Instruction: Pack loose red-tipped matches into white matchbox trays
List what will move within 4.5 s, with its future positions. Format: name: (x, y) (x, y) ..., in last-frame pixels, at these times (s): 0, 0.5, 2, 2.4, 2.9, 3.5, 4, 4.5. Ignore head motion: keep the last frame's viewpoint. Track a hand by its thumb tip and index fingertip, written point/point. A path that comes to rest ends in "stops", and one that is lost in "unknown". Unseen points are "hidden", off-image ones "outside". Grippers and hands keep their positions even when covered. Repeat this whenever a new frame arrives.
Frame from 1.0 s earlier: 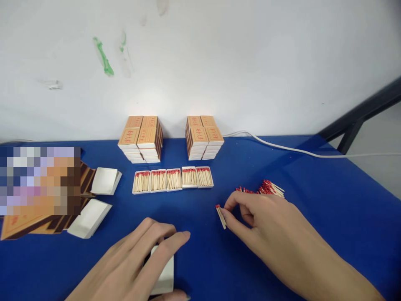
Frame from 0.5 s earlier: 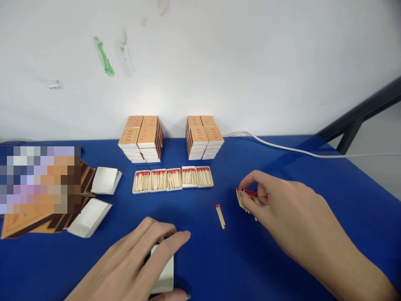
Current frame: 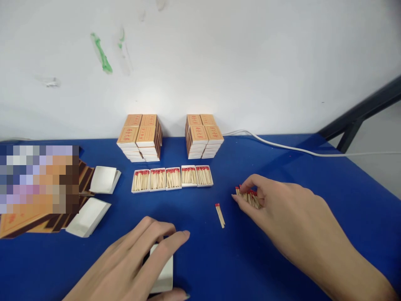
small bunch of red-tipped matches: (239, 195) (238, 196) (234, 194) (228, 198) (226, 207) (227, 213) stops
right hand: (240, 196)/(245, 198) (240, 194)/(246, 199) (236, 193)/(241, 199) (226, 197)/(237, 207) (227, 211)/(240, 228) (224, 211)/(239, 228) (226, 208)/(241, 230) (233, 213)/(247, 230)

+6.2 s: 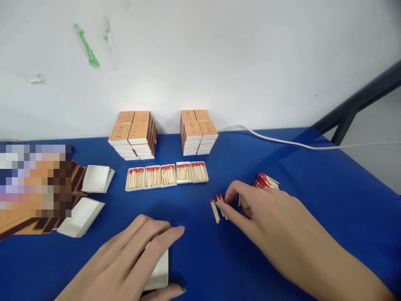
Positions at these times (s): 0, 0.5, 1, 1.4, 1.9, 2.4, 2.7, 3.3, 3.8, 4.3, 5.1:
red-tipped match: hidden hidden hidden (232, 195) (227, 188) (222, 181) stops
red-tipped match: hidden hidden hidden (236, 194) (231, 190) (231, 188) (231, 187) (233, 182) (233, 181) (229, 184) (228, 181)
right hand: (220, 199)/(231, 211) (219, 204)/(234, 220) (244, 188)/(251, 196) (242, 193)/(249, 199) (240, 191)/(240, 194) (238, 186)/(245, 191) (235, 186)/(246, 196) (234, 187)/(244, 195) (238, 187)/(248, 197) (237, 188)/(245, 196) (234, 187)/(235, 184)

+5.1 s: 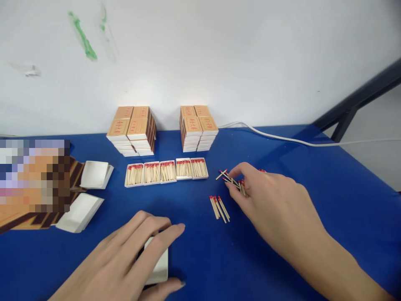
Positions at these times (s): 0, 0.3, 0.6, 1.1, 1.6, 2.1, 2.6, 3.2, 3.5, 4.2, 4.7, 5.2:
red-tipped match: (222, 174) (222, 174) (222, 174) (222, 174) (222, 174) (222, 174) (222, 174) (222, 174) (222, 174) (221, 174) (225, 177) (228, 198)
red-tipped match: (228, 177) (226, 180) (225, 189) (224, 199) (228, 209) (228, 209) (228, 209) (228, 209) (228, 209) hidden hidden hidden
right hand: (234, 183)/(235, 181) (232, 183)/(234, 184) (230, 192)/(236, 201) (223, 195)/(237, 209) (235, 205)/(243, 208) (238, 199)/(250, 212) (238, 200)/(237, 208) (239, 196)/(247, 203) (233, 198)/(243, 210) (224, 171)/(238, 178) (229, 178)/(234, 184) (232, 198)/(240, 210)

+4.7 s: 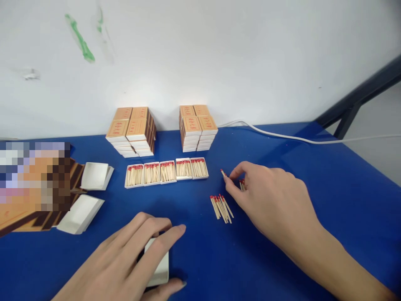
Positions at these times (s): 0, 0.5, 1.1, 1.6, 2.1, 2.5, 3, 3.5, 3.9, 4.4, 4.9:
red-tipped match: (225, 176) (229, 198) (234, 205) (231, 203) hidden hidden hidden hidden hidden hidden hidden
few red-tipped matches: hidden hidden hidden hidden hidden (242, 190) (233, 189) (230, 198) (225, 206) (224, 206) (219, 207)
left hand: (177, 277)/(181, 231) (175, 274)/(180, 229) (176, 278)/(180, 231) (178, 277)/(181, 230) (177, 277)/(180, 230) (172, 294)/(175, 228) (167, 277)/(175, 227) unknown
right hand: (229, 177)/(234, 184) (233, 198)/(242, 210) (233, 194)/(245, 210) (230, 194)/(239, 207) (226, 195)/(236, 215) (242, 180)/(256, 190) (231, 185)/(239, 194) (220, 187)/(234, 198) (215, 192)/(227, 203) (215, 192)/(225, 204) (209, 193)/(221, 206)

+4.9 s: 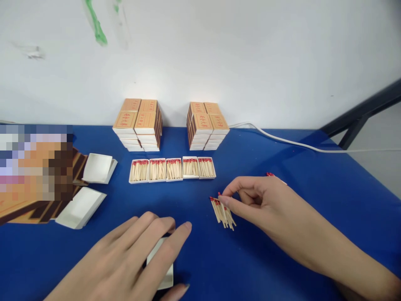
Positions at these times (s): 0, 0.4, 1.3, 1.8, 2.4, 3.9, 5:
few red-tipped matches: (226, 209) (226, 208) (227, 204) (225, 197) (232, 192) (236, 205) hidden
left hand: (175, 271)/(185, 231) (175, 273)/(185, 231) (175, 272)/(185, 229) (176, 271)/(185, 230) (178, 277)/(187, 231) (160, 250)/(176, 236) (166, 250)/(184, 239)
right hand: (218, 194)/(228, 208) (219, 193)/(228, 205) (221, 188)/(232, 202) (222, 186)/(231, 197) (227, 179)/(240, 192) (239, 202)/(268, 221) (219, 199)/(217, 205)

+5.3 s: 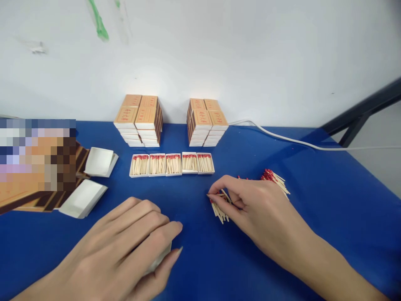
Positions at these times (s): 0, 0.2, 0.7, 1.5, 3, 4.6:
right hand: (215, 195)/(214, 201) (212, 188)/(218, 199) (218, 190)/(227, 204) (235, 187)/(238, 189) (219, 186)/(228, 197) (247, 203)/(260, 213)

